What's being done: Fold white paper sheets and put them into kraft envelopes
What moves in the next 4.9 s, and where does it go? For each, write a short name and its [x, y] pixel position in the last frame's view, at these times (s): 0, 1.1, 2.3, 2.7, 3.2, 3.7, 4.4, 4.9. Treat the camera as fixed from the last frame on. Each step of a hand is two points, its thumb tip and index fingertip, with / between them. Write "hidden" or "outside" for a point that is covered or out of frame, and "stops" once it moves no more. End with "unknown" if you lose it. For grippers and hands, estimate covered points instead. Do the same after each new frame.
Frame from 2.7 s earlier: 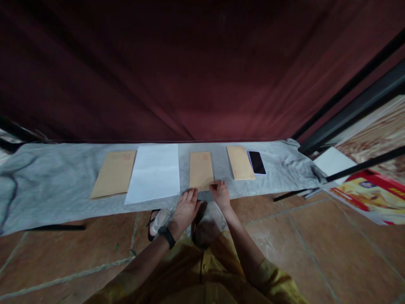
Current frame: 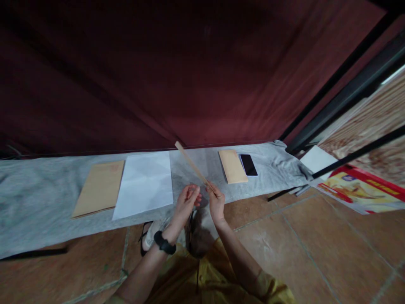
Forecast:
kraft envelope: [192, 163] [192, 173] [194, 176] [196, 180] [196, 180] [194, 176] stops
left hand: [199, 188]/[198, 190] [193, 199]/[192, 192] [200, 190]/[205, 183] [202, 173]/[199, 164] [200, 174]/[198, 166] [202, 199]/[205, 188] [194, 209]/[203, 197] [189, 195]/[188, 194]
right hand: [208, 189]/[205, 185] [207, 193]/[208, 193] [207, 194]/[207, 192] [207, 193]/[207, 193] [207, 193]/[207, 193] [207, 193]/[208, 192] [208, 195]/[211, 194] [209, 194]/[211, 196]

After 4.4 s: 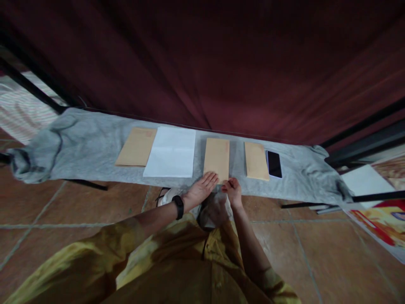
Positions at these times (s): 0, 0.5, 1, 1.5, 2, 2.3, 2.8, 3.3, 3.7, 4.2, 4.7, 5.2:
kraft envelope: [216, 159] [217, 159] [221, 158] [225, 158] [247, 154] [257, 157] [255, 159] stops
left hand: [209, 188]/[220, 180] [208, 175]/[207, 173] [218, 176]/[214, 175] [221, 180]/[219, 173] [241, 174]/[239, 169] [251, 173]/[249, 168] [249, 172]/[247, 166] [248, 172]/[247, 163] [248, 177]/[251, 168] [248, 175]/[250, 171] [248, 176]/[250, 176] [240, 182]/[243, 176]
right hand: [225, 180]/[228, 181] [227, 179]/[228, 182] [230, 179]/[229, 180] [238, 179]/[237, 179] [260, 175]/[256, 178] [271, 174]/[270, 176] [270, 174]/[270, 176] [268, 175]/[267, 175] [268, 174]/[266, 175] [268, 174]/[266, 175] [268, 174]/[268, 176] [270, 178]/[272, 179]

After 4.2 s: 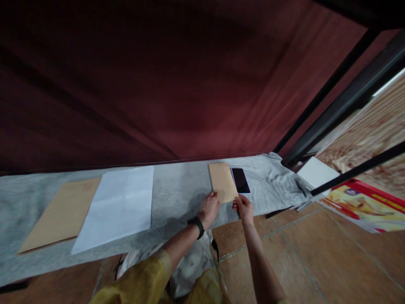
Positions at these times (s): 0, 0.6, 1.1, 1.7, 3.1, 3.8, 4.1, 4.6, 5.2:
white paper sheet: [119, 205] [119, 205] [119, 205] [122, 207] [150, 188] [180, 201] [181, 203] [182, 204] [182, 196]
left hand: [218, 202]/[219, 196] [218, 204]/[220, 202] [208, 216]/[211, 207] [144, 243]/[134, 227] [116, 185]/[112, 183] [147, 208]/[164, 199] [149, 215]/[167, 204] [154, 225]/[167, 212] [173, 231]/[188, 217]
right hand: [236, 196]/[236, 196] [235, 196]/[238, 196] [238, 200]/[243, 199] [190, 215]/[191, 211] unknown

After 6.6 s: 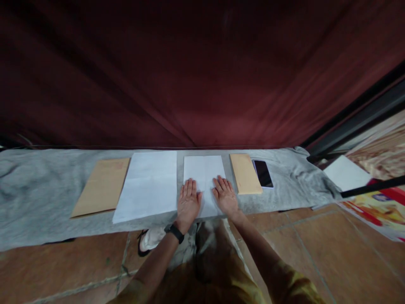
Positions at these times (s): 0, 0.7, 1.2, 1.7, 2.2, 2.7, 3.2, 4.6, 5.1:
left hand: [200, 195]/[197, 181] [201, 218]/[208, 205] [202, 221]/[211, 209] [183, 223]/[196, 208] [187, 220]/[194, 211] [189, 214]/[189, 217] [191, 215]/[190, 209] [193, 196]/[190, 197] [192, 188]/[187, 192]
right hand: [214, 190]/[214, 180] [214, 200]/[212, 189] [212, 218]/[209, 203] [228, 217]/[221, 206] [232, 215]/[224, 209] [233, 211]/[229, 209] [231, 201]/[230, 203] [226, 191]/[227, 195] [225, 187]/[226, 187]

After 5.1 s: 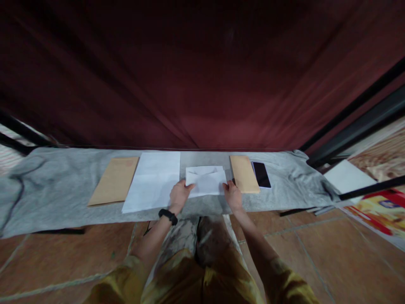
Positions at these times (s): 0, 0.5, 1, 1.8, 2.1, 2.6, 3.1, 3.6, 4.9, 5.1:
white paper sheet: [206, 181] [205, 182] [210, 170] [204, 190] [204, 189] [205, 192] [204, 190] [204, 184] [205, 180] [204, 179]
left hand: [193, 185]/[188, 189] [196, 196]/[197, 190] [196, 181]/[195, 177] unknown
right hand: [224, 185]/[226, 186] [225, 185]/[225, 186] [232, 173]/[232, 178] [223, 185]/[224, 174] [231, 211]/[219, 201] [223, 216]/[217, 206] [224, 209]/[218, 206] [225, 194]/[224, 199] unknown

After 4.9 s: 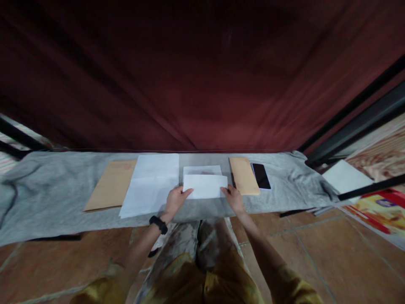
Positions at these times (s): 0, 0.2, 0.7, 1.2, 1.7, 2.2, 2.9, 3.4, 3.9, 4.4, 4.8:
left hand: [192, 190]/[189, 195] [191, 187]/[187, 189] [188, 184]/[182, 185] [188, 179]/[182, 181] [186, 184]/[185, 186] [186, 184]/[185, 185] [186, 182]/[182, 182] [188, 183]/[185, 178] [209, 195]/[206, 183] [203, 195]/[203, 183] [207, 179]/[205, 171]

